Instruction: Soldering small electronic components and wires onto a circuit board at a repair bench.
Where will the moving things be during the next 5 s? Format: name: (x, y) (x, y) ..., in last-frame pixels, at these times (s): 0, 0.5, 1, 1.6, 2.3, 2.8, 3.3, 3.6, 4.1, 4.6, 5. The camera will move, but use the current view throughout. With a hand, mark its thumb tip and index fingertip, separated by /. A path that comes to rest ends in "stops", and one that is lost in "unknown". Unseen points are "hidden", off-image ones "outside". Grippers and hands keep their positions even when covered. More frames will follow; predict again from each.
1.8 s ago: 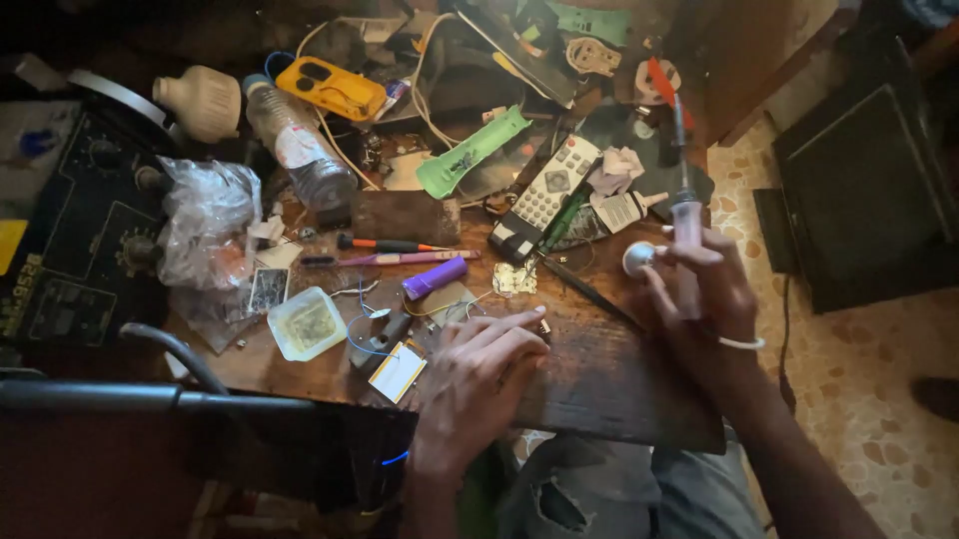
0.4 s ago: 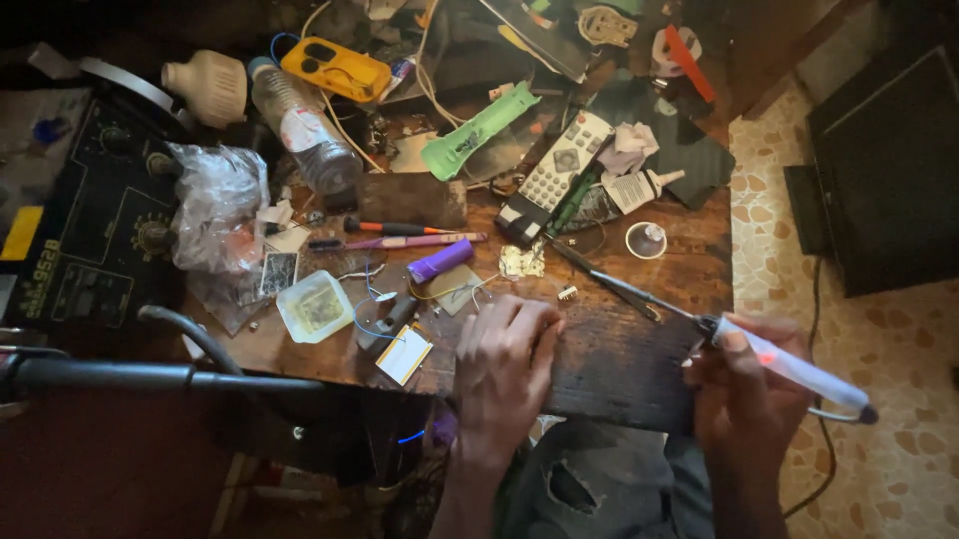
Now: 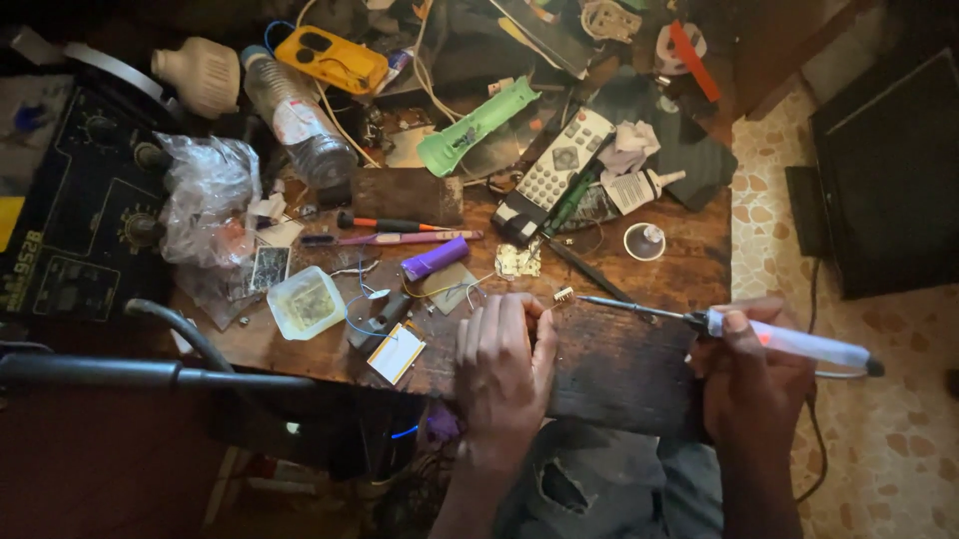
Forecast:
soldering iron with translucent handle: (734, 325) (718, 327) (713, 325) (712, 325) (711, 324) (709, 323) (708, 322) (710, 323) (722, 324) (724, 326) (734, 326)
right hand: (735, 316)/(737, 321) (709, 313)/(710, 318) (703, 309)/(701, 317) (701, 311)/(702, 316) (703, 309)/(697, 316) (701, 308)/(696, 316) (697, 311)/(696, 312) (696, 309)/(695, 309) (720, 315)/(717, 313) (728, 314)/(720, 313) (735, 317)/(736, 312)

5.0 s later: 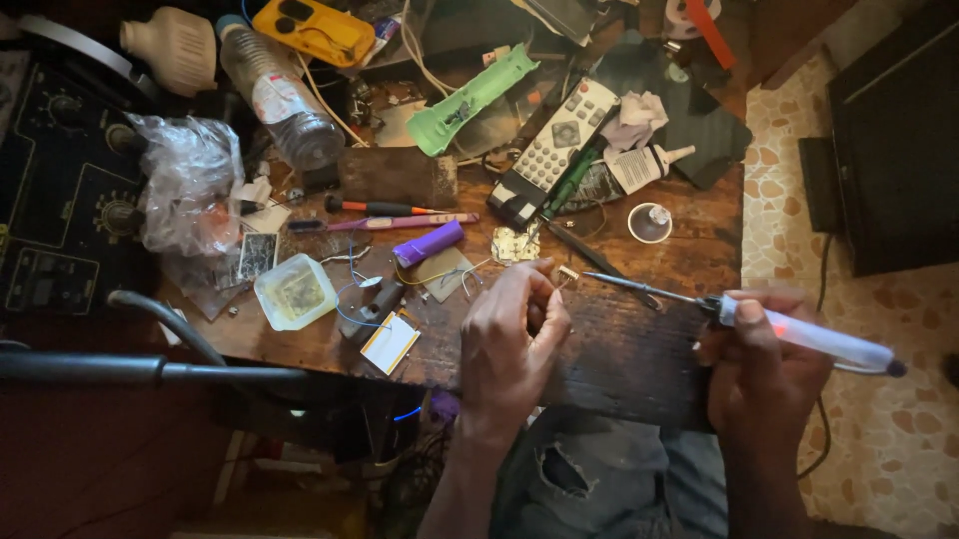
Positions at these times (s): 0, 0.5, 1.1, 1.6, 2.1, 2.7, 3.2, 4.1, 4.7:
soldering iron with translucent handle: (745, 316) (781, 316) (774, 315) (778, 323) (750, 375) (543, 451) (511, 479) (493, 457) (494, 455)
dark metal tweezers: (601, 262) (601, 262) (601, 262) (601, 262) (601, 262) (601, 262) (580, 249) (577, 314) (578, 340)
small metal connector component: (568, 273) (569, 287) (556, 298) stops
short thin red wire: hidden hidden (553, 391) (508, 327) (468, 270) (460, 297) stops
left hand: (555, 301)/(547, 307) (572, 305)/(569, 305) (530, 339)/(534, 340) (512, 500)/(510, 485) (466, 307)/(456, 291) (571, 479)/(576, 483) (504, 503)/(519, 521) (501, 466)/(499, 487) (500, 468)/(503, 433)
right hand: (746, 306)/(747, 301) (797, 305)/(785, 301) (781, 309)/(788, 304) (782, 315)/(782, 309) (810, 428)/(762, 358) (677, 480)/(661, 431) (598, 281)/(619, 267) (598, 336)/(590, 341) (587, 363)/(591, 370)

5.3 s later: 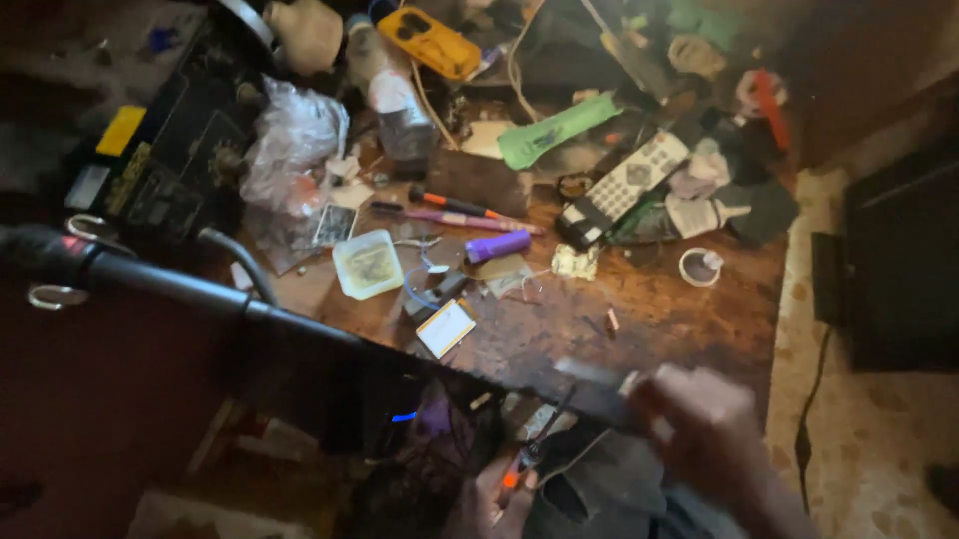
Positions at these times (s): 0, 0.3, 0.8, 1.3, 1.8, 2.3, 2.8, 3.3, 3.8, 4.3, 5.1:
soldering iron with translucent handle: (520, 466) (520, 469) (516, 468) (519, 465) (520, 460) (509, 454) (511, 463) (506, 461) (508, 465) (506, 459) (558, 499)
dark metal tweezers: (614, 380) (639, 358) (636, 365) (632, 380) (613, 395) (622, 369) (620, 371) (602, 385) (618, 381) (626, 374) (695, 321)
left hand: (529, 479)/(534, 466) (527, 482)/(521, 444) (526, 480)/(524, 481) (518, 476)/(519, 433) (504, 471)/(523, 484) (492, 465)/(495, 448) (488, 470)/(500, 481) (485, 445)/(513, 481) (496, 444)/(519, 486) (497, 448)/(504, 490) (538, 512)/(567, 510)
right hand: (640, 393)/(658, 413) (658, 382)/(664, 384) (650, 384)/(664, 388) (645, 399)/(661, 413) (624, 407)/(640, 419) (632, 384)/(659, 397) (632, 387)/(652, 395) (613, 399)/(624, 402) (627, 391)/(643, 397) (634, 386)/(655, 403) (704, 345)/(717, 320)

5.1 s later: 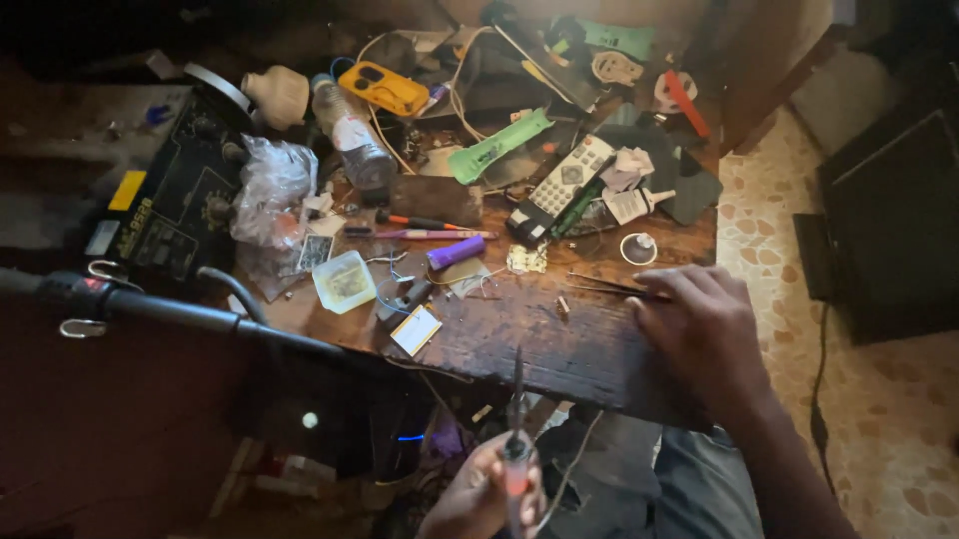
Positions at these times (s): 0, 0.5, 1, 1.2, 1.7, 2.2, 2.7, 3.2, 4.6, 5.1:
soldering iron with translucent handle: (515, 460) (676, 348) (820, 295) (694, 313) (668, 331) (673, 334) (675, 334) (655, 324) (645, 326) (644, 327)
short thin red wire: (481, 298) (481, 298) (481, 298) (481, 298) (481, 298) (481, 298) (487, 306) hidden (516, 338) (518, 336)
left hand: (493, 468)/(528, 472) (677, 386)/(680, 345) (637, 404)/(655, 351) (451, 322)/(457, 307) (417, 350)/(416, 333) (430, 353)/(428, 344) (487, 326)/(484, 316) (485, 305)/(483, 297) (515, 339)/(510, 337) (516, 337)/(511, 335)
right hand: (635, 311)/(643, 288) (696, 390)/(682, 351) (810, 293)/(775, 326) (724, 328)/(724, 305) (697, 333)/(673, 323) (697, 335)/(676, 323) (699, 336)/(677, 322) (664, 333)/(650, 316) (643, 319)/(635, 319) (641, 322)/(632, 320)

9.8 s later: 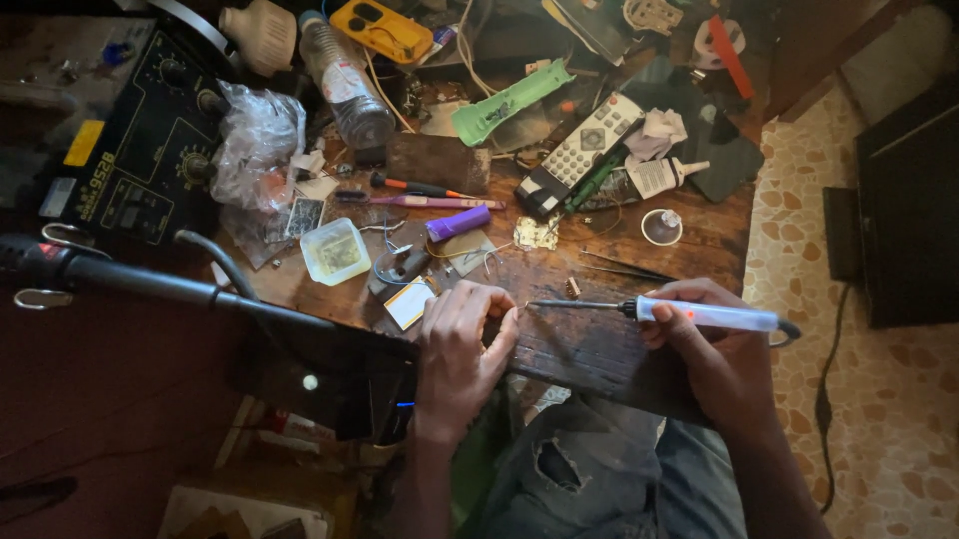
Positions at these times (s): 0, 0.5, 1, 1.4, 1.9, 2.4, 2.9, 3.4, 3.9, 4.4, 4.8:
soldering iron with translucent handle: (658, 310) (655, 312) (668, 310) (701, 304) (730, 304) (698, 312) (695, 310) (671, 315) (661, 309) stops
left hand: (512, 313)/(511, 313) (512, 312)/(512, 311) (509, 308)/(507, 309) (506, 306)/(503, 310) (507, 309)/(504, 313) (504, 308)/(500, 312) (500, 303)/(495, 305) (512, 276)/(497, 284) (529, 267)/(508, 279) stops
right hand: (657, 311)/(651, 298) (655, 311)/(648, 299) (674, 303)/(665, 294) (714, 297)/(696, 292) (751, 299)/(736, 296) (716, 307)/(699, 302) (712, 306)/(696, 303) (675, 312)/(667, 309) (664, 309)/(658, 302) stops

